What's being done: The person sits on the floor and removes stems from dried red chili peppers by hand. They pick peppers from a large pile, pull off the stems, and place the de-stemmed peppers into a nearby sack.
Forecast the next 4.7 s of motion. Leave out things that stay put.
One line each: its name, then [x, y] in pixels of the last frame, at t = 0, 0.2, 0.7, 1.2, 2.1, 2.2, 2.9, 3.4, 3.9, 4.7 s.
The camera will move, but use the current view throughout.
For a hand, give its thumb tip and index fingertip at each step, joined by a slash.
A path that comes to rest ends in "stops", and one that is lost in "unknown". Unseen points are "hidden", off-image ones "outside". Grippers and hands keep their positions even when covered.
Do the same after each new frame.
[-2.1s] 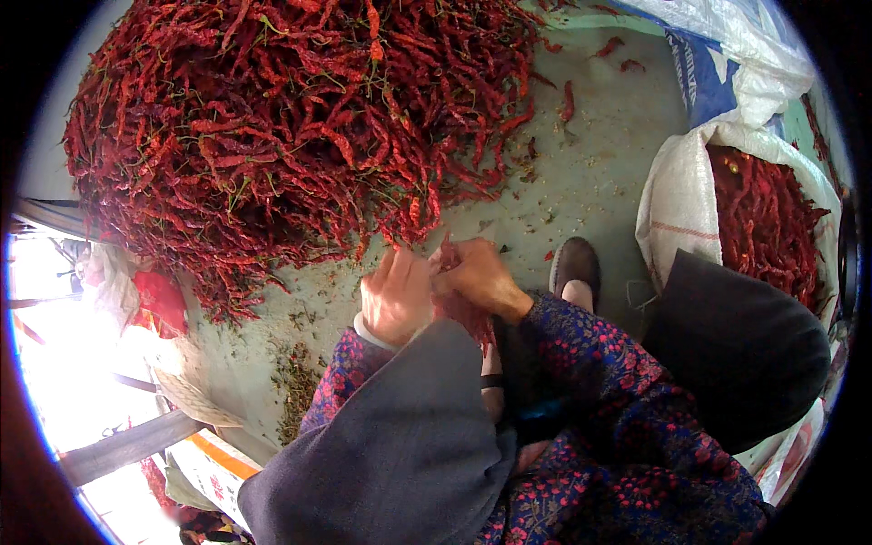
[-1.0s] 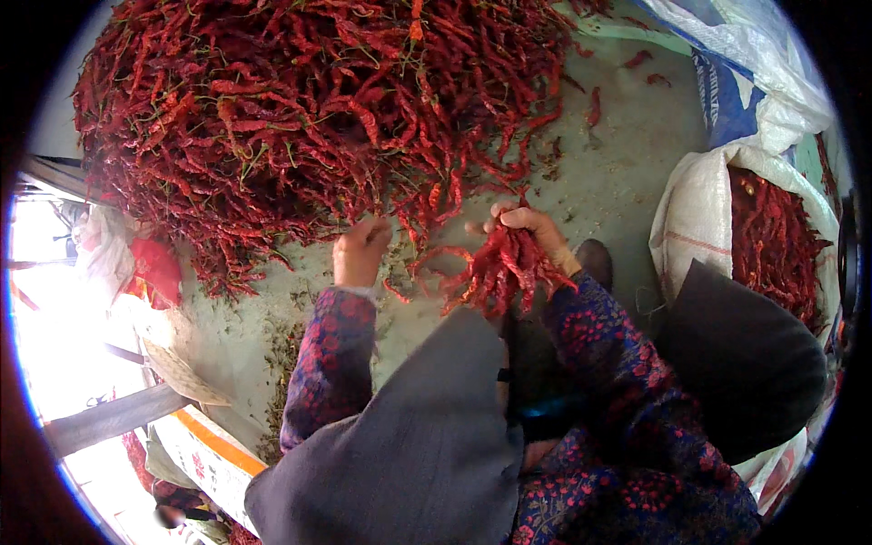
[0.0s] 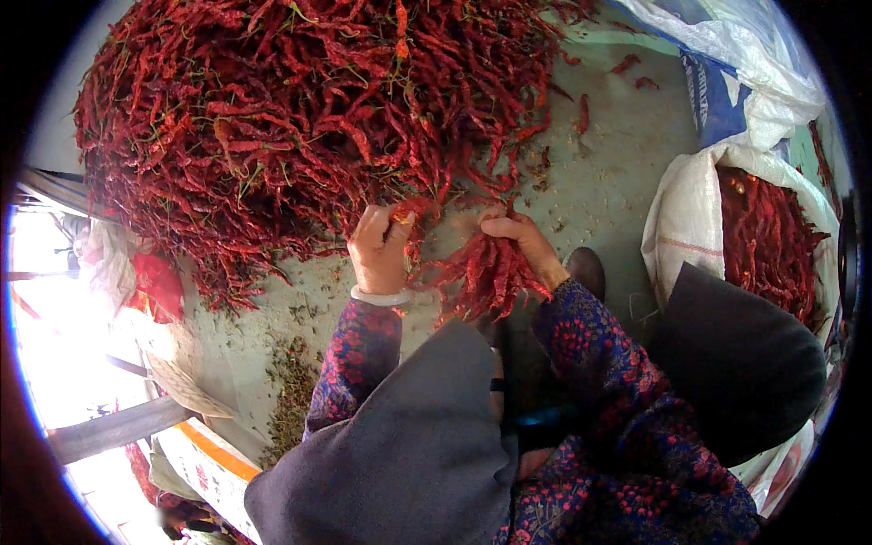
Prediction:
bunch of dried red chilies: [490, 270] [490, 268] [498, 261] [511, 273] [486, 320] [488, 327] [510, 269] [491, 278] [487, 280] [492, 257]
orange-red dried chili: [406, 210] [396, 195] hidden hidden hidden hidden hidden hidden hidden hidden
small bright red chili: hidden hidden hidden hidden [412, 223] [412, 223] [410, 233] [409, 239] [407, 255] hidden
left hand: [407, 218]/[399, 211] [406, 210]/[408, 206] [460, 257]/[465, 222] [426, 209]/[437, 218] [432, 272]/[432, 277] [424, 273]/[422, 285] [418, 216]/[412, 199] [398, 214]/[403, 216] [395, 226]/[404, 213] [432, 219]/[435, 219]
right hand: [489, 224]/[477, 219] [492, 226]/[480, 223] [495, 208]/[484, 204] [506, 230]/[492, 222] [447, 293]/[447, 287] [443, 293]/[446, 286] [504, 220]/[484, 212] [481, 233]/[473, 230] [477, 235]/[469, 238] [498, 214]/[494, 210]

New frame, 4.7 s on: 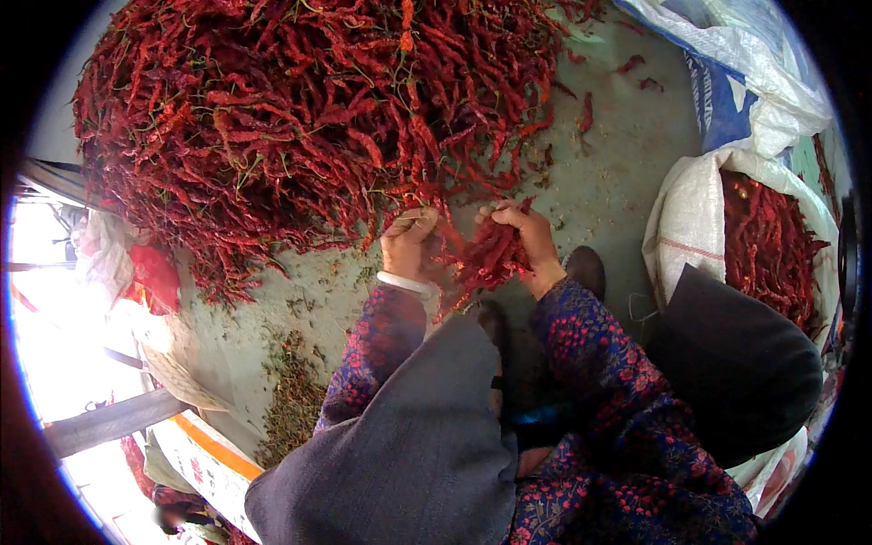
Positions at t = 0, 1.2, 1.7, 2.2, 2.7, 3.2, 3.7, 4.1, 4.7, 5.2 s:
bunch of dried red chilies: [493, 253] [484, 291] [490, 280] [484, 290] [483, 286] [476, 298] [490, 320] [511, 253] [508, 266] [510, 260]
left hand: [434, 213]/[436, 213] [434, 225]/[429, 224] [403, 233]/[402, 241] [391, 221]/[390, 222] [384, 229]/[389, 221] [426, 241]/[426, 227] [416, 221]/[415, 211] [347, 364]/[348, 360] [399, 233]/[388, 223] [322, 256]/[328, 246]
right hand: [500, 210]/[496, 206] [464, 250]/[468, 248] [472, 236]/[475, 234] [459, 255]/[466, 248] [461, 246]/[467, 239] [449, 260]/[451, 240] [440, 291]/[436, 280] [518, 190]/[513, 191] [507, 217]/[503, 208] [515, 207]/[508, 204]

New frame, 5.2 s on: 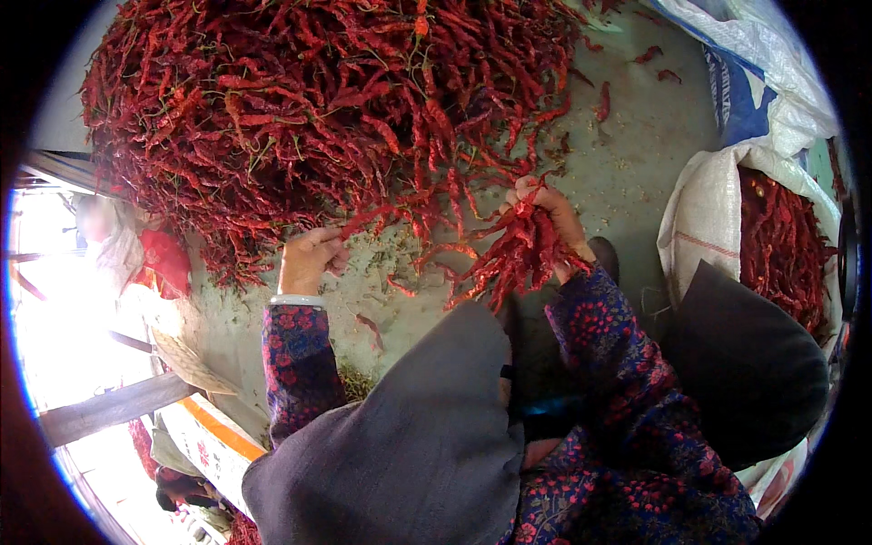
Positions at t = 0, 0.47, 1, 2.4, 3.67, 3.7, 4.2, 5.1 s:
bunch of dried red chilies: [523, 248] [520, 253] [517, 251] [500, 264] [506, 286] [503, 291] [501, 278] [504, 272]
long dried red chili: [368, 218] [420, 173] [440, 201] [475, 201] hidden hidden hidden hidden
long bright red chili: hidden hidden hidden hidden [491, 280] [500, 281] [464, 208] [500, 189]
left hand: [333, 241]/[338, 231] [381, 217]/[380, 207] [396, 212]/[404, 199] [457, 228]/[466, 229] [459, 257]/[459, 270] [459, 260]/[458, 272] [460, 264]/[449, 277] [398, 274]/[415, 284]
right hand: [529, 194]/[522, 191] [522, 200]/[516, 193] [515, 198]/[520, 197] [484, 216]/[483, 208] [472, 261]/[467, 240] [472, 264]/[466, 242] [472, 233]/[471, 227] [497, 222]/[483, 211]

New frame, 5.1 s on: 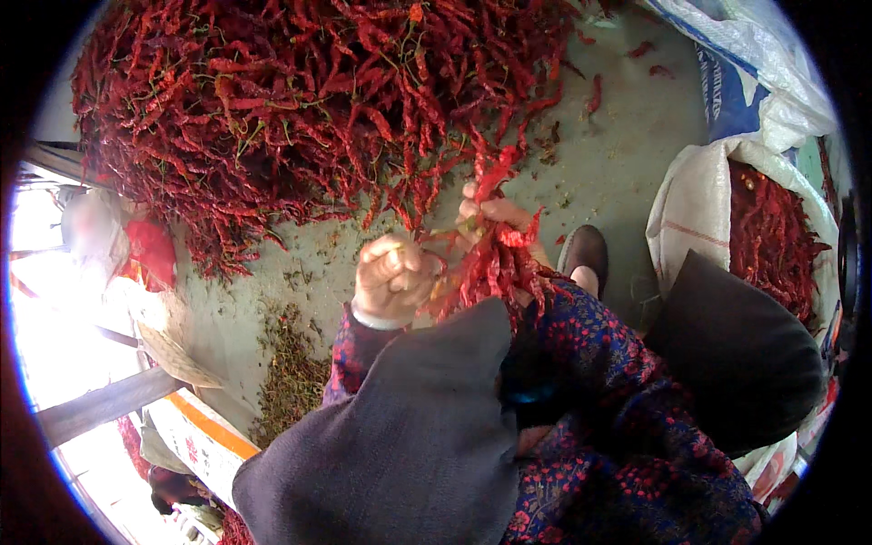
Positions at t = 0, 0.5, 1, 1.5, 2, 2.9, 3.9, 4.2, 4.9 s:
bunch of dried red chilies: [497, 256] [488, 255] [482, 268] [466, 283] [418, 278] [504, 370] [481, 263] [477, 271] [473, 289]
long bright red chili: [495, 173] [490, 170] [470, 191] [427, 227] [411, 258] [352, 346] [496, 174] [483, 176] [450, 195]
left hand: [391, 257]/[407, 267] [308, 361]/[306, 361] [435, 257]/[433, 237] [441, 320]/[436, 304] [386, 348]/[398, 341] [388, 402]/[397, 407] [386, 235]/[385, 217] [416, 240]/[409, 229] [417, 244]/[415, 239]
right hand: [491, 206]/[477, 195] [478, 200]/[462, 197] [456, 226]/[449, 212] [439, 284]/[431, 266] [412, 310]/[414, 303] [423, 375]/[416, 370] [466, 209]/[464, 192] [453, 218]/[446, 204] [435, 252]/[433, 230]

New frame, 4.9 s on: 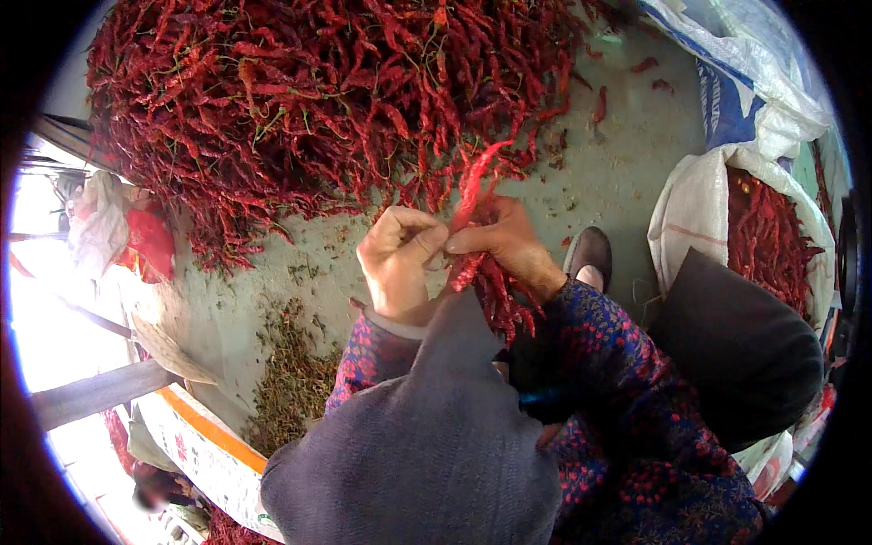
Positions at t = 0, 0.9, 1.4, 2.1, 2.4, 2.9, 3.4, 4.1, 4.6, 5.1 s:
bunch of dried red chilies: [490, 279] [499, 241] [524, 243] [513, 244] [512, 243] [511, 247] [515, 253] [500, 254] [544, 216] [557, 239]
long bright red chili: [471, 187] [512, 153] [535, 155] [524, 169] [523, 171] [523, 172] [516, 172] [514, 181] hidden hidden
dried red chili: hidden hidden hidden hidden hidden [439, 171] [480, 195] hidden hidden hidden
left hand: [438, 232]/[436, 227] [374, 232]/[375, 230] [334, 373]/[330, 372] [424, 183]/[412, 172] [441, 183]/[416, 172] [441, 192]/[433, 194] [467, 231]/[464, 232] [467, 230]/[469, 221] [376, 368]/[372, 362] [474, 202]/[469, 201]
right hand: [455, 242]/[453, 221] [490, 194]/[484, 179] [520, 178]/[511, 183] [504, 195]/[497, 194] [505, 194]/[497, 201] [505, 197]/[495, 200] [495, 205]/[482, 199] [484, 212]/[486, 204] [563, 161]/[554, 158] [569, 185]/[563, 182]

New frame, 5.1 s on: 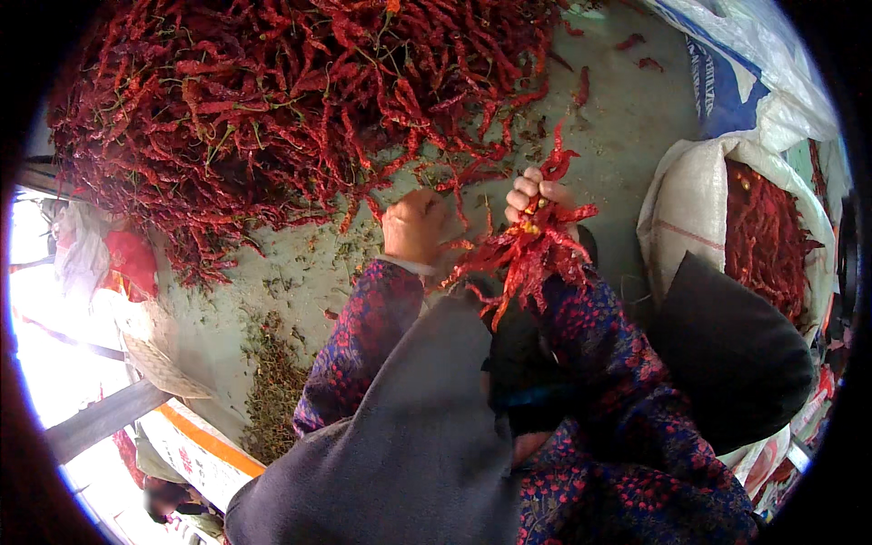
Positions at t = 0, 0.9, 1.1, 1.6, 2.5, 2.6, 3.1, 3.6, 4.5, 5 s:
bunch of dried red chilies: [534, 245] [518, 251] [509, 249] [492, 260] [502, 241] [496, 242] [502, 242] [497, 242] [487, 256] [482, 259]
dried red chili: hidden [414, 152] [430, 178] [470, 205] hidden hidden hidden hidden hidden hidden
dried red chili: hidden hidden hidden hidden hidden hidden hidden [400, 127] [476, 186] [462, 192]
left hand: [443, 205]/[438, 203] [403, 189]/[415, 182] [416, 214]/[421, 191] [459, 249]/[446, 216] [348, 375]/[345, 371] [350, 392]/[347, 386] [377, 203]/[372, 201] [412, 154]/[402, 151] [448, 218]/[449, 208] [451, 221]/[447, 215]
right hand: [546, 184]/[539, 181] [516, 199]/[511, 190] [501, 198]/[497, 192] [478, 208]/[467, 203] [506, 187]/[490, 177] [496, 189]/[482, 179] [505, 184]/[497, 181] [498, 190]/[488, 186] [465, 209]/[455, 197] [458, 231]/[451, 216]

